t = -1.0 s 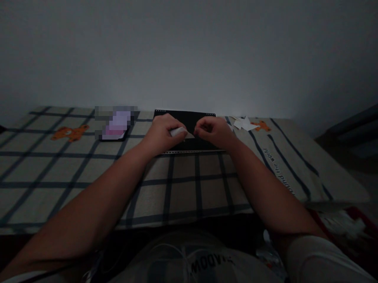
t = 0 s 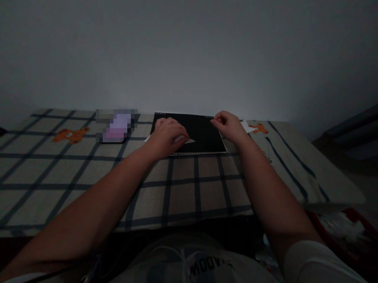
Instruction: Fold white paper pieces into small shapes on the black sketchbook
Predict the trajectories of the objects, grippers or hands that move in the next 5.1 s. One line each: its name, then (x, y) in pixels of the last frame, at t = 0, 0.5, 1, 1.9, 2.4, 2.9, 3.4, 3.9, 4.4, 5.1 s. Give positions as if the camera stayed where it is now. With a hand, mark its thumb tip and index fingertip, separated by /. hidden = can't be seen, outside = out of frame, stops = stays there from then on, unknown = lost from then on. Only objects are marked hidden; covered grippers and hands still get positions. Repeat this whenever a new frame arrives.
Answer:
white paper sheet: (180, 140) (177, 138) (188, 146) (188, 137) (190, 129) (190, 133) (186, 136) (184, 138) (185, 135) (185, 134)
left hand: (188, 138)/(188, 139) (183, 131)/(180, 129) (181, 138)/(179, 140) (185, 134)/(182, 126) (173, 133)/(173, 126) (173, 142)/(184, 136) (181, 145)/(182, 135) (182, 147)/(178, 128) (184, 155)/(185, 137) (178, 137)/(178, 136)
right hand: (211, 122)/(214, 124) (191, 134)/(196, 137) (201, 125)/(202, 128) (184, 143)/(186, 132) (205, 128)/(204, 113) (204, 132)/(199, 125) (190, 144)/(190, 132) (189, 158)/(186, 136) (191, 150)/(188, 143) (194, 146)/(193, 147)

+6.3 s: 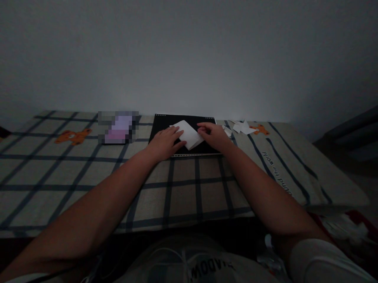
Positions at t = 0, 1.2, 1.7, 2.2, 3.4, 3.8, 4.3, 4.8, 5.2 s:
right hand: (199, 133)/(196, 125) (195, 140)/(193, 138) (194, 140)/(194, 139) (194, 141)/(192, 139) (194, 140)/(187, 136) (195, 139)/(188, 136) (191, 140)/(186, 138) (190, 144)/(185, 140) (193, 143)/(185, 133)

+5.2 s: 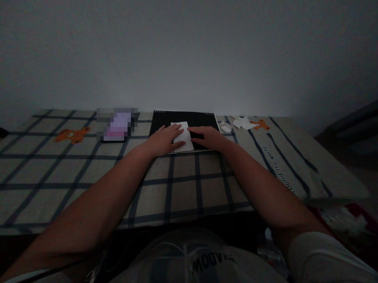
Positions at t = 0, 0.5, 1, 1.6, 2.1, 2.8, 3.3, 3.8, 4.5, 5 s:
left hand: (183, 143)/(183, 130) (183, 143)/(183, 130) (183, 143)/(183, 130) (183, 143)/(184, 130) (183, 143)/(184, 130) (183, 143)/(184, 129) (183, 143)/(184, 130) (183, 144)/(184, 130) (177, 134)/(179, 128) (175, 134)/(179, 130)
right hand: (193, 140)/(184, 130) (193, 139)/(185, 135) (191, 139)/(184, 134) (189, 142)/(184, 133) (187, 147)/(182, 133) (188, 147)/(183, 134) (189, 145)/(184, 134) stops

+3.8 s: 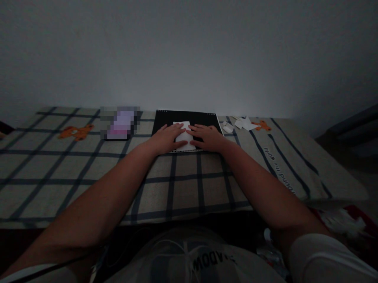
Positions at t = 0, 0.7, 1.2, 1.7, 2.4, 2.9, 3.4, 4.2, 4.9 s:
left hand: (185, 143)/(185, 129) (179, 133)/(180, 128) (177, 134)/(180, 129) (176, 137)/(178, 128) (177, 134)/(179, 126) (178, 133)/(180, 130) (179, 133)/(178, 123) (177, 126)/(177, 124) (178, 136)/(181, 130)

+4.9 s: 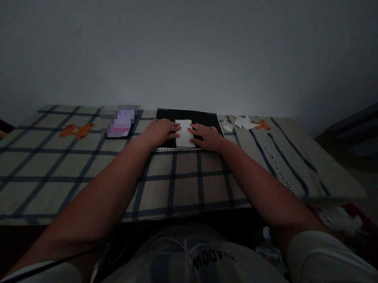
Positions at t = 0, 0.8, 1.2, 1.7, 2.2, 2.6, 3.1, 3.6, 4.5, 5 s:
left hand: (179, 135)/(182, 129) (178, 142)/(180, 127) (178, 137)/(180, 127) (180, 136)/(181, 127) (181, 135)/(179, 124) (181, 134)/(181, 128) (182, 135)/(182, 132) (181, 138)/(185, 133) (174, 135)/(182, 130) (177, 133)/(181, 130)
right hand: (191, 140)/(187, 130) (191, 141)/(187, 130) (195, 134)/(190, 120) (195, 137)/(190, 133) (198, 135)/(190, 133) (196, 136)/(190, 135) (193, 139)/(185, 133) (193, 138)/(191, 136) (195, 140)/(190, 134) (191, 141)/(190, 139)

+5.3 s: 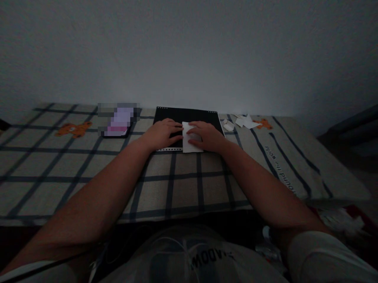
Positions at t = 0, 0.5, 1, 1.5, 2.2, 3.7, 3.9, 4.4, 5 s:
left hand: (182, 137)/(185, 131) (183, 139)/(184, 129) (184, 138)/(182, 125) (187, 139)/(182, 125) (187, 141)/(187, 125) (190, 136)/(192, 130) stops
right hand: (190, 141)/(186, 134) (189, 143)/(184, 129) (190, 144)/(185, 130) (190, 145)/(184, 131) (189, 145)/(183, 131) (200, 137)/(199, 138) (201, 137)/(199, 138) (199, 129)/(199, 131) (202, 140)/(201, 142)

